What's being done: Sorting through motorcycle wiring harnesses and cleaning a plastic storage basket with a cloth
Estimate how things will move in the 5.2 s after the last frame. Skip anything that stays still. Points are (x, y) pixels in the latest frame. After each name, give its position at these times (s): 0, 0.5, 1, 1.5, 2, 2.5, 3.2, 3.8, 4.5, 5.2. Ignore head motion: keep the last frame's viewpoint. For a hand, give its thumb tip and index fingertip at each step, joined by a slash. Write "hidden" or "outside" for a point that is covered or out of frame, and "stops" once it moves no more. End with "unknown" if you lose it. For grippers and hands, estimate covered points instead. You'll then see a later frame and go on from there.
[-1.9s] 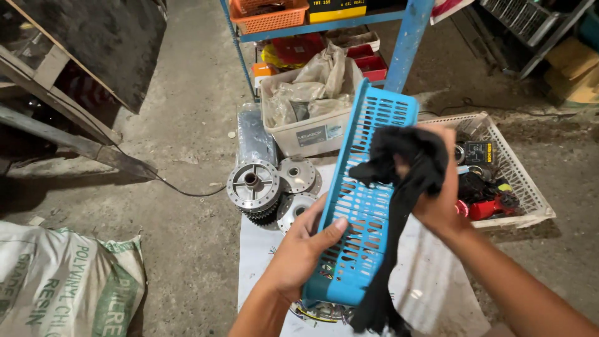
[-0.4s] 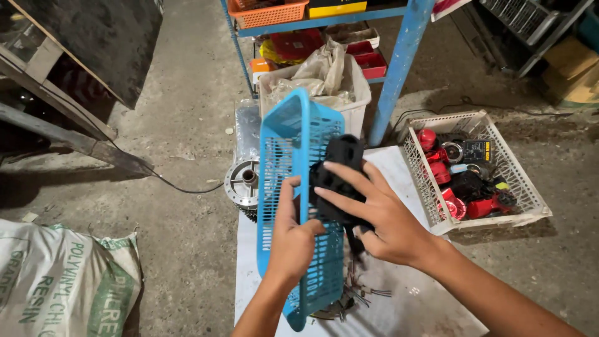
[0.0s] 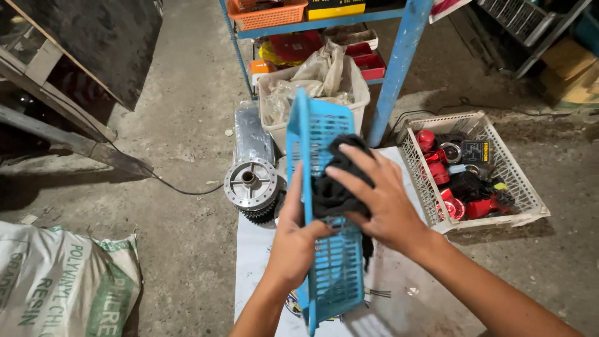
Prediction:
blue plastic basket: (323, 213) (344, 228) (309, 213) (306, 200) (308, 198) (309, 202) (302, 200) (302, 206) (334, 167) (314, 166)
black cloth: (342, 183) (411, 148) (363, 183) (387, 177) (380, 186) (358, 201) (336, 226) (363, 208) (348, 208) (333, 231)
left hand: (322, 237)/(305, 164) (335, 267)/(364, 199) (325, 245)/(329, 180) (329, 247)/(346, 180) (326, 248)/(341, 178) (322, 242)/(326, 173) (305, 237)/(309, 169) (318, 201)/(327, 184) (320, 202)/(324, 176) (302, 195)/(303, 174)
right hand: (343, 215)/(330, 171) (410, 145)/(409, 128) (353, 184)/(348, 170) (401, 142)/(377, 146) (391, 151)/(363, 159) (364, 172)/(348, 184) (334, 205)/(326, 219) (364, 174)/(345, 185) (356, 184)/(338, 194) (333, 207)/(318, 214)

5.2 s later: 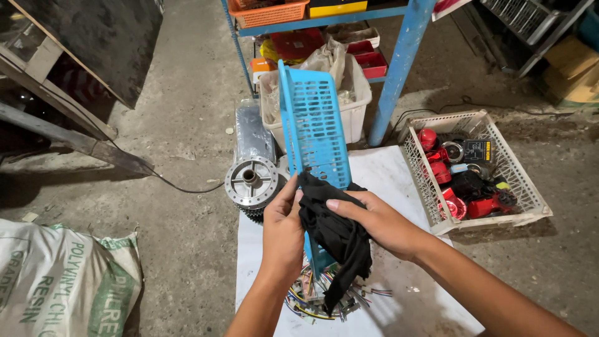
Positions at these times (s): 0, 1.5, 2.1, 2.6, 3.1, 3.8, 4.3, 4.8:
blue plastic basket: (316, 164) (311, 165) (334, 89) (302, 95) (377, 114) (372, 113) (384, 126) (350, 115)
black cloth: (335, 229) (386, 162) (413, 156) (446, 131) (387, 147) (380, 151) (344, 185) (357, 163)
left hand: (304, 193)/(305, 172) (364, 216)/(356, 183) (308, 183)/(239, 160) (282, 215)/(273, 184) (315, 232)/(284, 159) (309, 234)/(274, 158) (311, 224)/(285, 157) (297, 224)/(279, 162)
right hand: (336, 205)/(321, 212) (362, 170)/(373, 142) (398, 130)/(410, 126) (446, 107)/(465, 109) (365, 159)/(385, 150) (365, 160)/(366, 147) (349, 207)/(327, 176) (362, 196)/(369, 127)

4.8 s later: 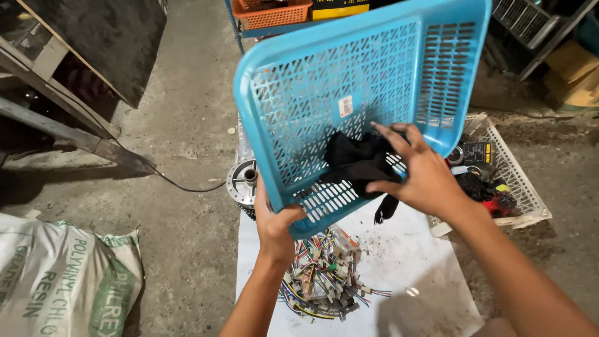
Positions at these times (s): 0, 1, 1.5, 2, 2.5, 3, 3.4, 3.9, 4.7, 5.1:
blue plastic basket: (356, 112) (399, 140) (353, 117) (373, 127) (370, 129) (385, 123) (388, 123) (376, 131) (389, 148) (386, 144)
black cloth: (360, 161) (383, 177) (369, 155) (384, 169) (365, 167) (334, 194) (409, 144) (390, 164) (332, 208) (393, 147)
left hand: (301, 218)/(284, 158) (312, 225)/(308, 166) (301, 220)/(284, 165) (308, 222)/(299, 166) (319, 230)/(292, 161) (323, 229)/(302, 164) (322, 238)/(300, 157) (343, 222)/(298, 156) (340, 206)/(305, 167) (333, 204)/(317, 167)
right hand: (365, 193)/(373, 125) (404, 149)/(395, 134) (397, 143)/(412, 119) (420, 148)/(414, 131) (360, 171)/(391, 174) (343, 212)/(344, 184) (401, 143)/(399, 127) (399, 172)/(398, 144) (329, 222)/(323, 189) (389, 163)/(404, 134)

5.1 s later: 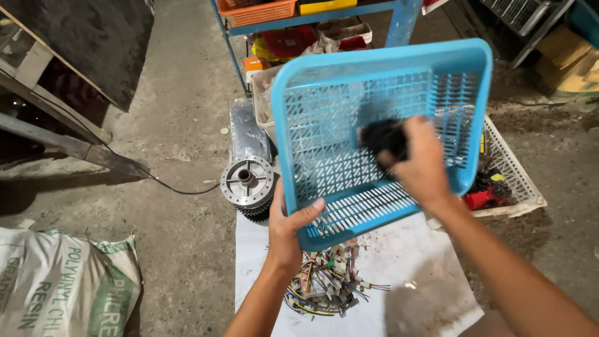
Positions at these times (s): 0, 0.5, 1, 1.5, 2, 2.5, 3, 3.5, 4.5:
blue plastic basket: (376, 140) (398, 150) (399, 154) (425, 162) (430, 165) (400, 157) (413, 189) (377, 210) (349, 229)
black cloth: (386, 142) (329, 190) (446, 111) (385, 129) (405, 120) (451, 104) (366, 142) (364, 137) (324, 184)
left hand: (324, 203)/(308, 166) (332, 215)/(318, 167) (346, 226)/(316, 162) (355, 232)/(333, 163) (367, 228)/(343, 158) (315, 226)/(323, 193) (317, 236)/(325, 180) (308, 239)/(306, 191) (296, 224)/(289, 172)
right hand: (382, 159)/(396, 129) (340, 208)/(330, 169) (453, 110)/(468, 103) (381, 127)/(382, 110) (426, 111)/(427, 110) (467, 102)/(456, 95) (372, 153)/(384, 122) (358, 153)/(373, 109) (324, 200)/(328, 159)

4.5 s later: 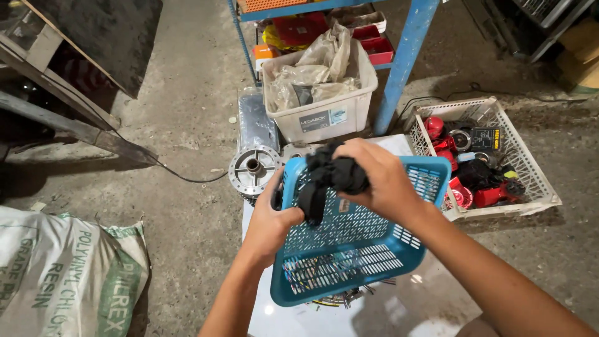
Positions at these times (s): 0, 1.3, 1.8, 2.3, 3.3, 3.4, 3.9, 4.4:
blue plastic basket: (354, 225) (335, 198) (292, 156) (309, 129) (309, 208) (312, 218) (287, 204) (303, 173)
black cloth: (329, 178) (409, 128) (397, 141) (426, 117) (348, 184) (347, 182) (322, 189) (380, 150)
left hand: (300, 218)/(294, 165) (259, 224)/(262, 182) (219, 228)/(206, 176) (221, 194)/(177, 176) (304, 229)/(310, 209) (305, 230)/(310, 211) (322, 225)/(331, 213) (326, 244)/(344, 219)
right hand: (328, 194)/(334, 152) (399, 147)/(416, 114) (394, 141)/(412, 121) (406, 120)/(436, 84) (335, 188)/(332, 153) (338, 185)/(332, 152) (323, 221)/(307, 169) (375, 147)/(381, 124)

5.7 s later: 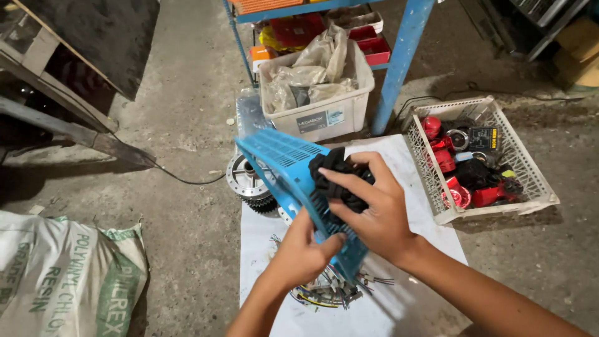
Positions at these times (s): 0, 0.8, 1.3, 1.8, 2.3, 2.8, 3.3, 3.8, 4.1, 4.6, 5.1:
blue plastic basket: (304, 197) (298, 221) (323, 213) (339, 189) (305, 180) (295, 180) (333, 178) (343, 176) (322, 188) (322, 185) (312, 199)
black cloth: (341, 180) (309, 211) (375, 171) (317, 194) (377, 138) (396, 132) (378, 129) (315, 198) (403, 130) (392, 133) (317, 188)
left hand: (339, 240)/(340, 210) (234, 179)/(278, 182) (219, 178)/(285, 172) (208, 171)/(254, 181) (181, 175)/(239, 164) (155, 177)/(206, 164) (207, 156)/(244, 171) (214, 174)/(256, 193) (215, 177)/(252, 198) (263, 204)/(265, 232) (249, 188)/(254, 218)
right hand: (332, 206)/(325, 174) (299, 233)/(295, 201) (366, 146)/(364, 126) (315, 199)/(309, 171) (367, 132)/(374, 102) (389, 121)/(404, 101) (363, 137)/(376, 109) (309, 206)/(292, 193) (407, 128)/(412, 97) (386, 133)/(388, 121) (311, 206)/(304, 182)

